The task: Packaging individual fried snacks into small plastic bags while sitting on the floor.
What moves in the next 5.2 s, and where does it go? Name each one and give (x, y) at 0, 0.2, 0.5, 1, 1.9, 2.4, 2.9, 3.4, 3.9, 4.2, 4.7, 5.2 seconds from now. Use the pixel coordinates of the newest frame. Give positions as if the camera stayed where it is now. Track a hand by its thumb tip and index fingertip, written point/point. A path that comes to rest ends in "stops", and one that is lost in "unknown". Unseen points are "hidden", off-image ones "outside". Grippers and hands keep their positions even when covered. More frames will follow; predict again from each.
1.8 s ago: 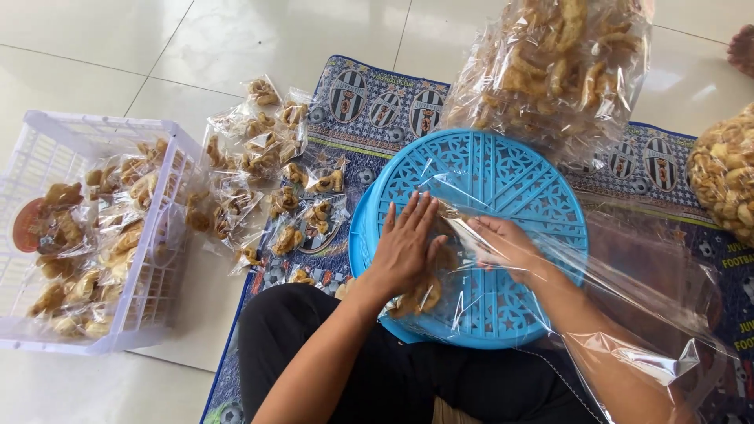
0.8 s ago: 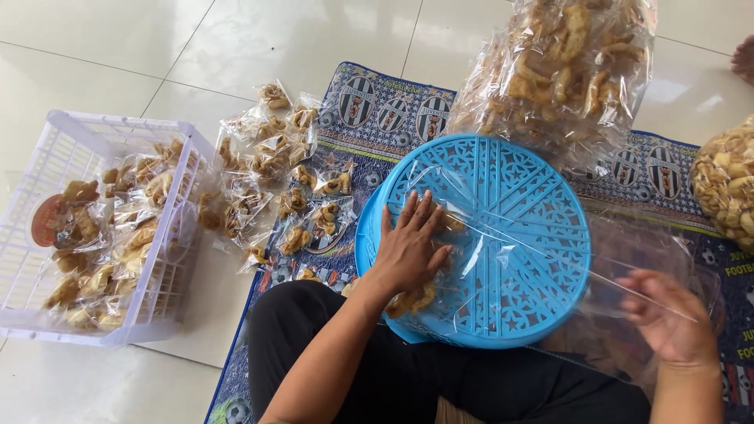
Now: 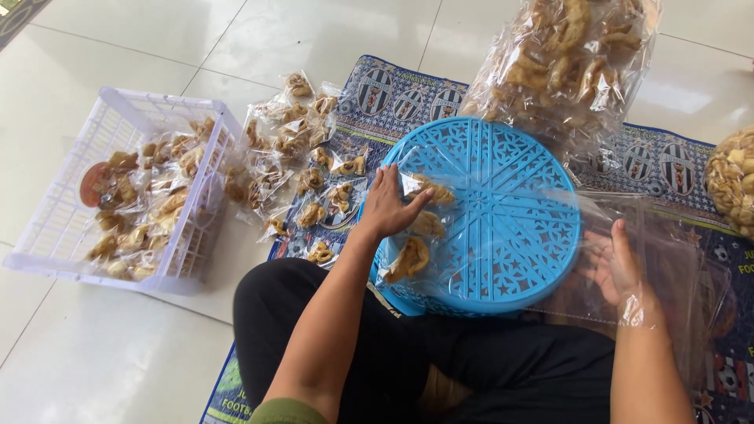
large clear plastic bag: (512, 247) (515, 249) (516, 248) (503, 237) (494, 225) stops
small wrapped fried snack: (311, 214) (311, 214) (311, 214) (311, 214) (306, 203) (410, 226) (440, 266) (446, 265) (443, 259) (443, 254) (449, 252) (449, 247)
left hand: (433, 192)/(393, 163) (436, 193)/(395, 163) (435, 196)/(392, 164) (418, 197)/(387, 163) (291, 193)/(290, 196) (387, 198)/(384, 197) (444, 270)/(446, 265) (440, 266)/(439, 253) (434, 269)/(436, 261) (436, 265)/(437, 261) (446, 261)/(438, 264) (440, 246)/(423, 248)
right hand: (623, 222)/(581, 233) (622, 222)/(580, 232) (624, 226)/(578, 232) (624, 227)/(574, 230) (661, 239)/(648, 231) (519, 258)/(521, 222) (455, 275)/(451, 263) (455, 275)/(457, 261) (453, 278)/(457, 261) (459, 274)/(456, 268) (460, 268)/(460, 269) (466, 255)/(475, 261)

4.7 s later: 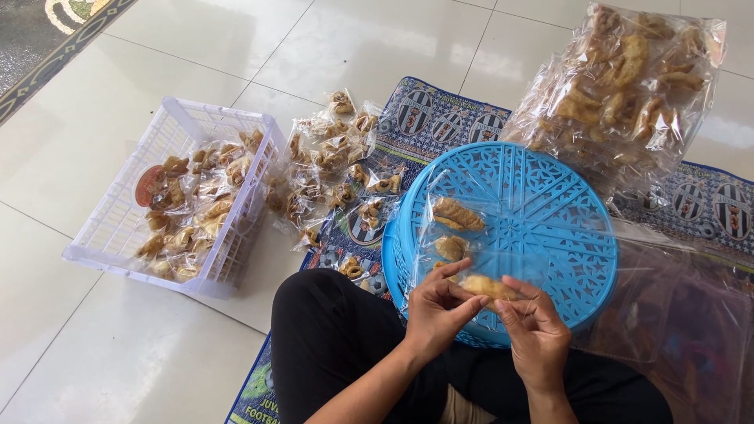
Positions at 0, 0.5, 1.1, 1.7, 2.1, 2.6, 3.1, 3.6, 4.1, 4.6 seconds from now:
small wrapped fried snack: (487, 287) (489, 281) (497, 289) (498, 285) (482, 285) (484, 274) (477, 277) (485, 289) (651, 285) (675, 301)
left hand: (486, 299)/(478, 301) (481, 283)/(463, 283) (497, 290)/(490, 275) (482, 282)/(481, 274) (473, 283)/(472, 282) (470, 278)/(466, 279) (465, 277)/(452, 249) (470, 281)/(466, 271) (463, 328)/(471, 256) (420, 287)/(442, 234)
right hand: (499, 306)/(499, 307) (507, 294)/(516, 301) (520, 293)/(525, 296) (497, 303)/(512, 307) (497, 298)/(503, 275) (501, 292)/(503, 290) (493, 299)/(505, 289) (497, 297)/(499, 278) (669, 310)/(671, 298) (702, 308)/(699, 316)

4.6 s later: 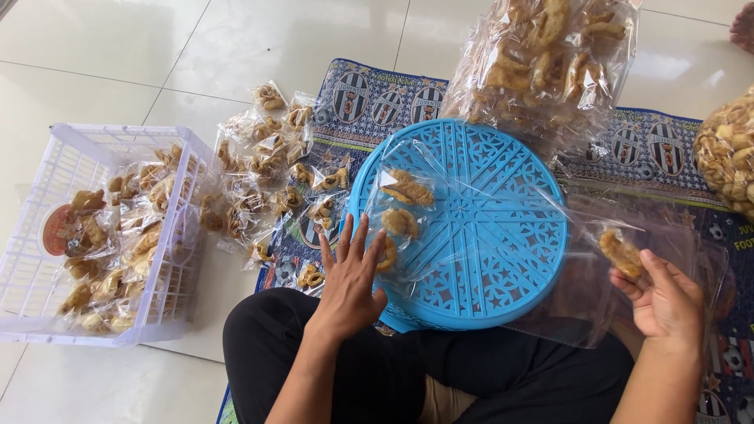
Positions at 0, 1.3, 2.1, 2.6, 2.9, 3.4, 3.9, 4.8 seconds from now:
large clear plastic bag: (495, 245) (485, 237) (520, 274) (514, 272) (517, 276) (519, 276) (509, 274) (505, 273)
small wrapped fried snack: (620, 252) hidden (470, 198) (455, 188) (448, 179) (445, 174) (439, 173) (430, 167)
left hand: (376, 289)/(387, 231) (605, 269)/(614, 258) (652, 357)/(663, 351) (639, 348)/(648, 322) (482, 222)/(459, 184) (464, 222)/(452, 192) (458, 216)/(456, 188) (464, 208)/(452, 173)
right hand: (644, 253)/(643, 261) (594, 256)/(589, 233) (491, 211)/(494, 199) (473, 193)/(479, 198) (470, 191)/(478, 189) (463, 202)/(481, 190) (464, 225)/(461, 202) (495, 251)/(501, 204)

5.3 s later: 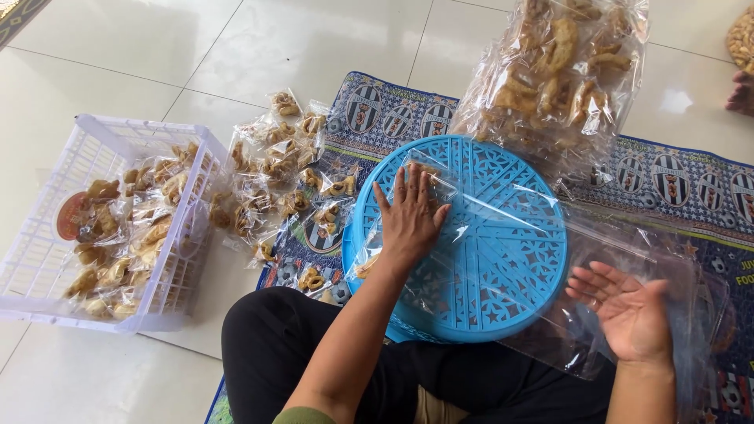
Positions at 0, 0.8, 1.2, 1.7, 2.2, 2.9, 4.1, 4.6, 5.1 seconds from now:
large clear plastic bag: (495, 259) (482, 269) (479, 267) (480, 266) (484, 270) stops
wrapped curled fried snack: (310, 280) (310, 280) (314, 278) (292, 254) (354, 214) (430, 284) (425, 277) stops
left hand: (450, 204)/(426, 170) (339, 208)/(338, 201) (308, 297)/(314, 272) (291, 260)/(294, 242) (336, 218)/(332, 207) (418, 270)/(419, 264) (421, 276)/(422, 264) (416, 266)/(419, 258) (424, 279)/(421, 250)
right hand: (653, 285)/(593, 267) (428, 315)/(456, 282) (402, 319)/(425, 277) (402, 317)/(424, 276) (405, 317)/(427, 278) (443, 278)/(445, 256) (436, 273)/(431, 262) (420, 291)/(418, 264) (421, 282)/(412, 271)

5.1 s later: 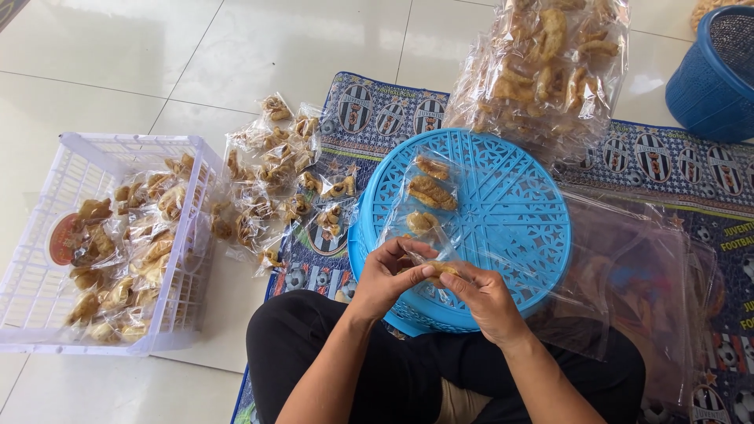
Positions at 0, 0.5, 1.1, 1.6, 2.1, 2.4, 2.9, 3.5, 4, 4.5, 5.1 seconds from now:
large clear plastic bag: (500, 257) (500, 257) (500, 257) (500, 257) (500, 257) (500, 257) (500, 257) (500, 257) (500, 257) (500, 257) (486, 245)
wrapped curled fried snack: (442, 271) (427, 265) (423, 270) (417, 264) (413, 265) (437, 264) (437, 276) (673, 266) (629, 252) (623, 241) (585, 239)
left hand: (443, 274)/(435, 245) (426, 247)/(420, 247) (419, 244)/(413, 251) (415, 249)/(402, 255) (402, 243)/(399, 251) (417, 257)/(415, 239) (434, 273)/(426, 257) (421, 243)/(411, 237) (394, 240)/(416, 242) (456, 260)/(449, 260) (594, 285)/(610, 259)
right hand: (439, 277)/(428, 267) (448, 263)/(450, 248) (446, 277)/(448, 243) (436, 279)/(432, 267) (417, 290)/(416, 271) (455, 275)/(448, 259) (439, 285)/(441, 266) (678, 276)/(685, 275) (640, 257)/(640, 246) (637, 244)/(628, 234) (602, 240)/(586, 233)

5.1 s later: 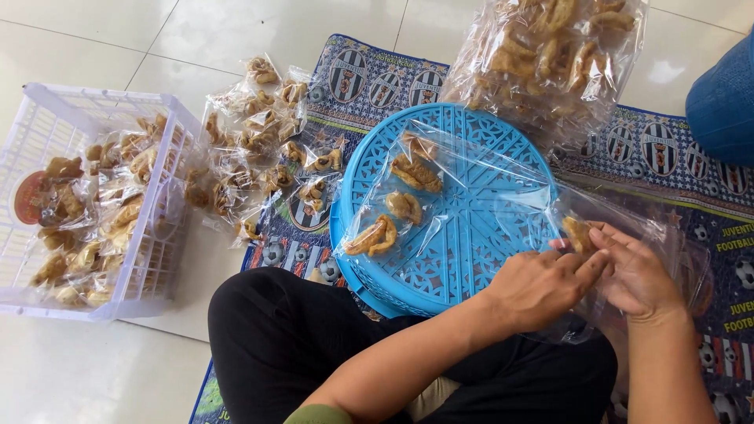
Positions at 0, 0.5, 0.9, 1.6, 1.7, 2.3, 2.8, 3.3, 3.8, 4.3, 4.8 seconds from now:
large clear plastic bag: (471, 233) (487, 246) (498, 266) (496, 273) (495, 278) (497, 302) (489, 297) (486, 264) (464, 225) (457, 223) (457, 219)
wrapped curled fried snack: (576, 233) (503, 252) (456, 254) (414, 266) (414, 267) (405, 280) (413, 273) hidden hidden hidden (399, 247)
left hand: (579, 283)/(598, 256) (596, 284)/(607, 277) (630, 308)/(628, 304) (591, 335)/(618, 318) (538, 325)/(564, 297) (392, 303)/(416, 255) (398, 300)/(418, 261) (420, 279)/(418, 239) (438, 297)/(422, 231) (437, 291)/(422, 231) (309, 223)/(300, 205)
right hand: (594, 235)/(578, 227) (522, 251)/(510, 237) (465, 259)/(461, 255) (426, 277)/(422, 281) (427, 276)/(424, 278) (418, 285)/(418, 286) (432, 267)/(430, 256) (477, 260)/(478, 226) (658, 230)/(616, 212) (614, 255)/(652, 248) (406, 271)/(416, 250)

